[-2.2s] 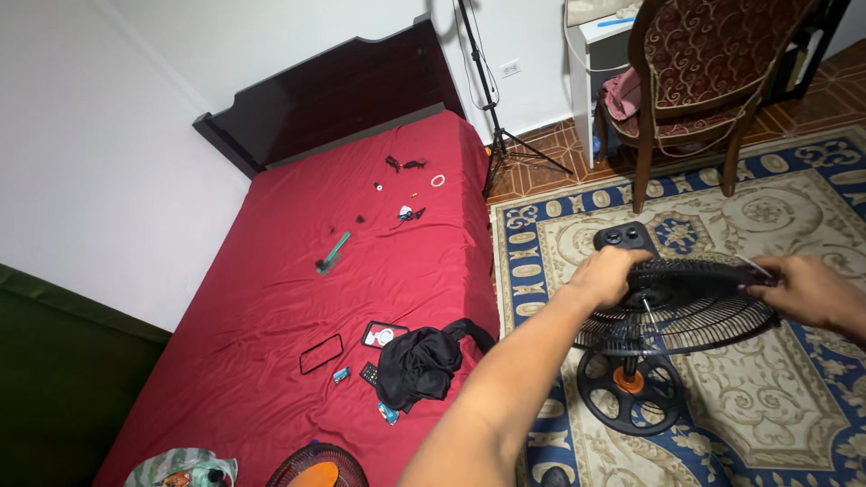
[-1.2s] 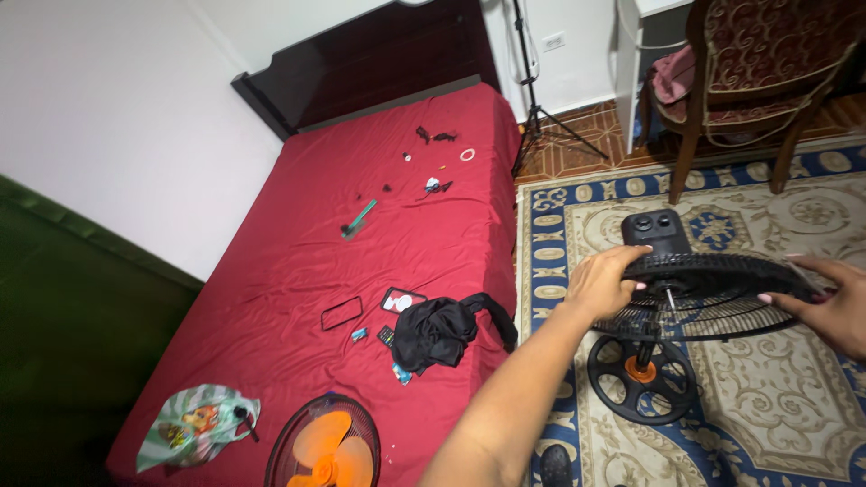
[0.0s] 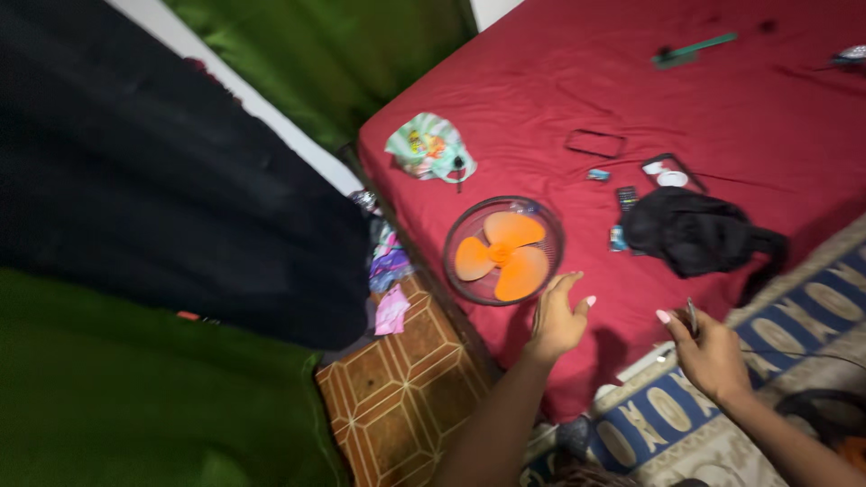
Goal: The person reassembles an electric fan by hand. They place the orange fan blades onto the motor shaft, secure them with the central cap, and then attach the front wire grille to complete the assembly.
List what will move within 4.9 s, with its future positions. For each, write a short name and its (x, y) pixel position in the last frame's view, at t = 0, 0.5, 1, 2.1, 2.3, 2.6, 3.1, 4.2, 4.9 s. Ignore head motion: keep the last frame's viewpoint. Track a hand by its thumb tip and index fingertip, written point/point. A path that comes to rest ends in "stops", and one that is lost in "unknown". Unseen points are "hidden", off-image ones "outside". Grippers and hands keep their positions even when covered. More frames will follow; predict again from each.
orange fan blades: (501, 253) (501, 253) (501, 253) (495, 266) (494, 265) (486, 249) (494, 251) (677, 336) outside
red-handled screwdriver: (693, 322) (611, 346) (586, 301) (573, 309) stops
left hand: (591, 301)/(581, 272) (520, 310)/(510, 289) (502, 285)/(491, 272) (501, 273)/(504, 249) (497, 268)/(503, 244) (489, 258)/(491, 231) (497, 262)/(497, 233) (658, 335)/(655, 312) outside
right hand: (664, 318)/(672, 323) (601, 339)/(609, 320) (575, 330)/(575, 302) (558, 298)/(567, 279) (535, 286)/(542, 268) (521, 274)/(533, 252) (548, 264)/(550, 262) (781, 398)/(791, 396) outside

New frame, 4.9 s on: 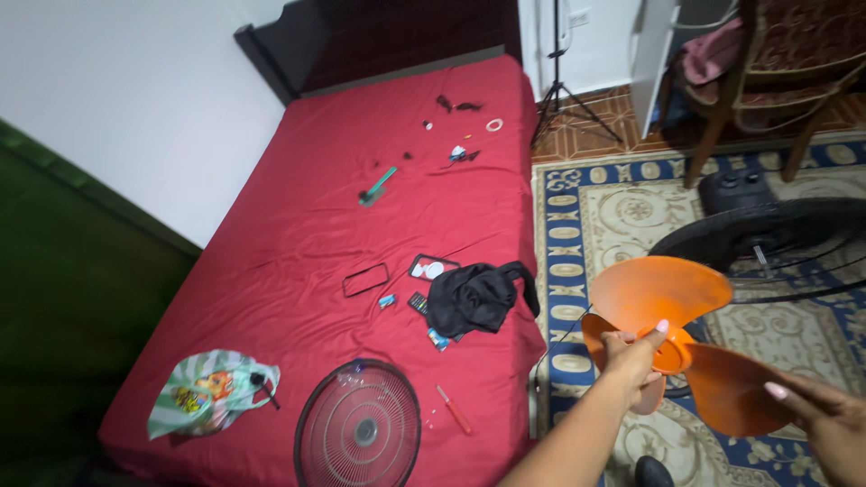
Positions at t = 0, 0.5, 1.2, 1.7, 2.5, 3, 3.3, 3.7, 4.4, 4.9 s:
orange fan blades: (667, 350) (730, 347) (784, 343) (784, 323) (788, 304) (783, 303) (794, 302) (806, 301) (784, 300) (783, 299)
left hand: (670, 317)/(637, 328) (694, 295)/(726, 294) (769, 308)/(769, 305) (776, 293)/(766, 286) (705, 268)/(701, 272) (811, 263)/(772, 283) (815, 253)/(765, 254) (814, 262)/(760, 263) (803, 267)/(778, 265) (798, 261)/(766, 268)
right hand: (766, 376)/(762, 364) (773, 434)/(746, 408) (795, 348)/(783, 329) (790, 333)/(767, 320) (792, 321)/(793, 299) (777, 316)/(785, 298) (782, 320)/(801, 306) (778, 326)/(797, 306) (759, 324)/(778, 312) (756, 321)/(779, 303)

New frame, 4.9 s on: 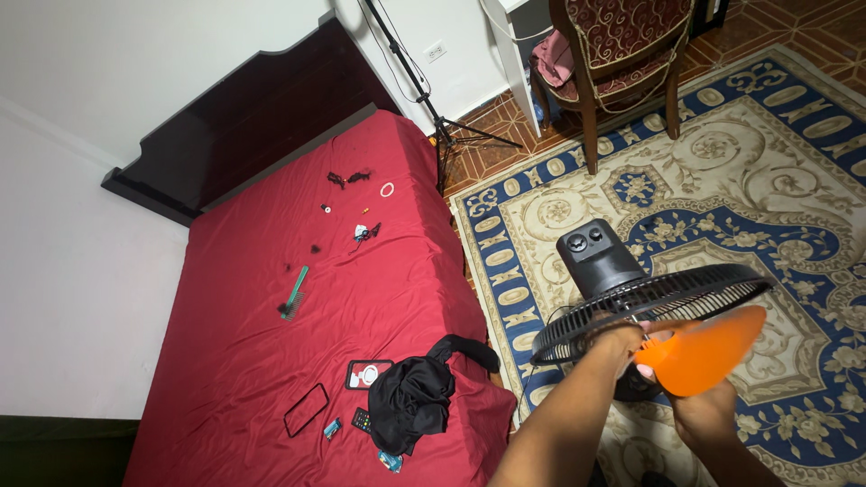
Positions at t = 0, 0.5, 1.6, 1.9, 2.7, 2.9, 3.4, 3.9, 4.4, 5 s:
black pedestal fan with rear grille: (628, 303) (628, 301) (627, 293) (628, 295) (624, 291) (623, 289) (629, 291) (633, 292) (626, 286) (619, 283)
orange fan blades: (666, 345) (663, 346) (650, 329) (643, 325) (636, 316) (635, 314) (635, 318) (640, 322) (634, 315) (625, 313)
left hand: (660, 310)/(639, 318) (650, 322)/(640, 326) (631, 306)/(638, 265) (633, 304)/(635, 265) (624, 296)/(632, 261) (623, 294)/(631, 261) (617, 295)/(628, 262) (618, 305)/(627, 267) (610, 291)/(623, 261) (603, 291)/(619, 259)
right hand: (653, 372)/(667, 342) (645, 362)/(657, 340) (644, 337)/(649, 331) (643, 328)/(644, 330) (651, 305)/(637, 317) (653, 303)/(630, 314) (660, 307)/(621, 326) (623, 338)/(669, 319) (620, 323)/(644, 316) (640, 308)/(619, 318)

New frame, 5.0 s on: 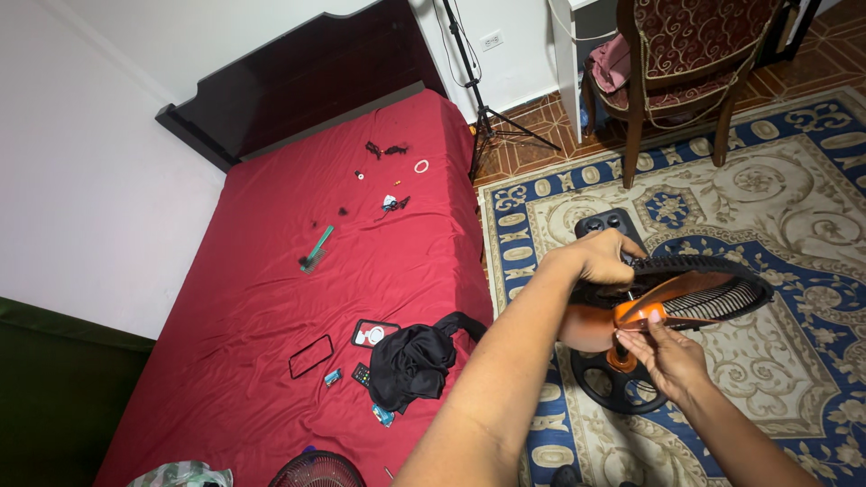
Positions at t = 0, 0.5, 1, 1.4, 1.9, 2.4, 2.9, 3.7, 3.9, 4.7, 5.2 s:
black pedestal fan with rear grille: (640, 279) (645, 277) (645, 282) (643, 282) (639, 282) (646, 280) (642, 282) (653, 286) (653, 301) stops
orange fan blades: (639, 313) (648, 315) (651, 317) (646, 314) (644, 313) (649, 315) (645, 312) (653, 316) (659, 322) (658, 332) (658, 332)
left hand: (623, 283)/(644, 257) (631, 280)/(650, 255) (635, 303)/(655, 264) (626, 302)/(648, 271) (620, 303)/(643, 272) (628, 299)/(648, 269) (622, 302)/(648, 275) (674, 301)/(634, 259) (668, 269)/(631, 253) (708, 342)/(683, 329) (642, 331)/(634, 314)
right hand: (656, 309)/(632, 316) (677, 317)/(633, 326) (646, 323)/(666, 321) (634, 320)/(664, 313) (639, 321)/(651, 311) (630, 326)/(681, 324) (634, 321)/(666, 319) (631, 331)/(657, 314) (640, 333)/(663, 307) (694, 327)/(662, 315) (720, 340)/(672, 332)

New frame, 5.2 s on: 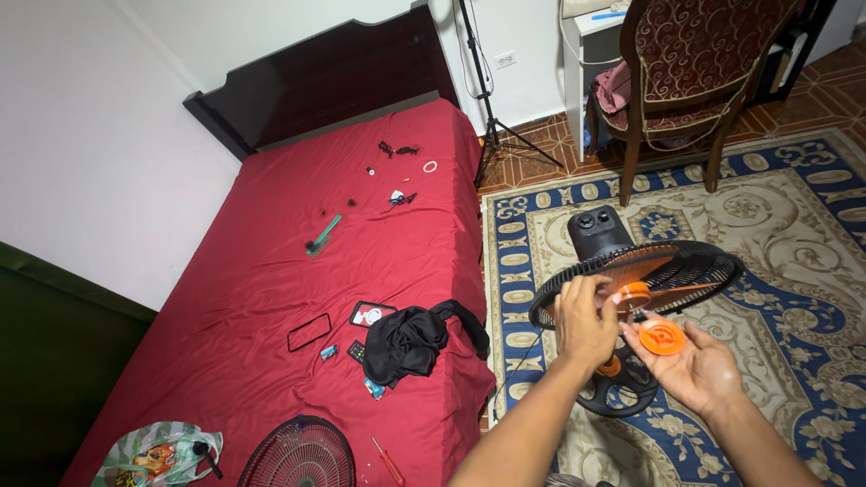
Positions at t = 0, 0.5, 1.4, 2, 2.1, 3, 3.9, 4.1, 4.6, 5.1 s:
black pedestal fan with rear grille: (620, 269) (620, 269) (621, 266) (621, 265) (622, 265) (623, 263) (628, 273) (630, 282) (643, 299) (645, 299)
orange fan blades: (631, 295) (628, 292) (629, 289) (631, 290) (632, 289) (632, 286) (638, 297) (638, 306) (652, 320) (653, 321)
round orange central cap: (662, 337) (659, 328) (636, 319) (638, 317) (638, 316) (633, 307) (644, 323) (648, 334) (659, 349) (658, 348)
left hand: (614, 297)/(608, 283) (617, 286)/(587, 244) (611, 286)/(600, 258) (608, 289)/(601, 259) (609, 288)/(602, 258) (606, 288)/(600, 258) (617, 299)/(606, 268) (618, 312)/(613, 281) (619, 329)/(628, 297) (618, 330)/(627, 299)
right hand: (685, 320)/(645, 314) (674, 316)/(665, 309) (641, 325)/(648, 311) (639, 318)/(646, 309) (639, 318)/(646, 310) (639, 304)/(640, 304) (651, 325)/(656, 320) (655, 337)/(661, 329) (667, 352)/(671, 348) (665, 352)/(670, 348)

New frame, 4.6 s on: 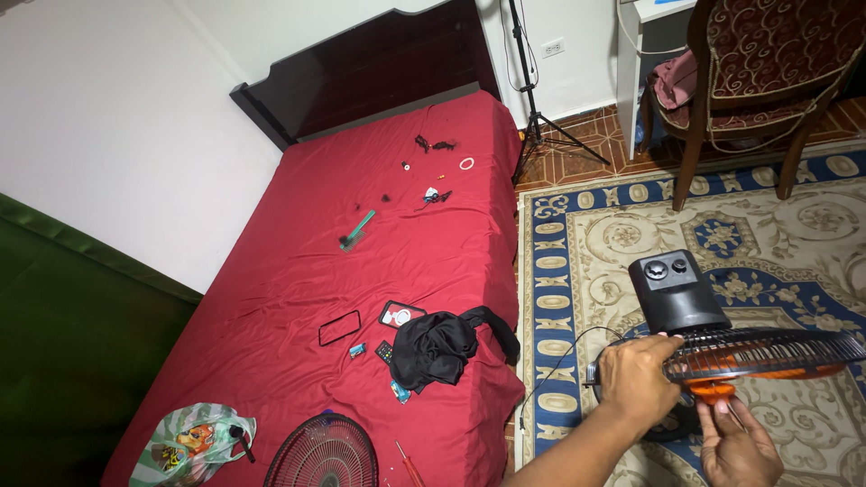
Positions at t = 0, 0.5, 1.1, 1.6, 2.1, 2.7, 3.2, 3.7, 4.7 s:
black pedestal fan with rear grille: (698, 345) (700, 346) (697, 348) (694, 348) (674, 317) (665, 305) (666, 305) stops
orange fan blades: (708, 372) (708, 373) (710, 374) (709, 374) (686, 346) (676, 331) stops
round orange central cap: (712, 391) (711, 390) (714, 394) (717, 396) (690, 362) (680, 346) stops
left hand: (667, 374)/(680, 339) (666, 375)/(679, 342) (665, 381)/(678, 348) (665, 384)/(673, 354) (658, 348)/(646, 311) (634, 323)/(636, 294) stops
right hand: (722, 397)/(727, 391) (719, 396)/(725, 391) (724, 399)/(727, 396) (721, 400)/(725, 394) (686, 363)/(696, 356) (689, 344)/(685, 345) (678, 348)/(687, 347) (698, 339)/(691, 351) (690, 341)/(698, 347)

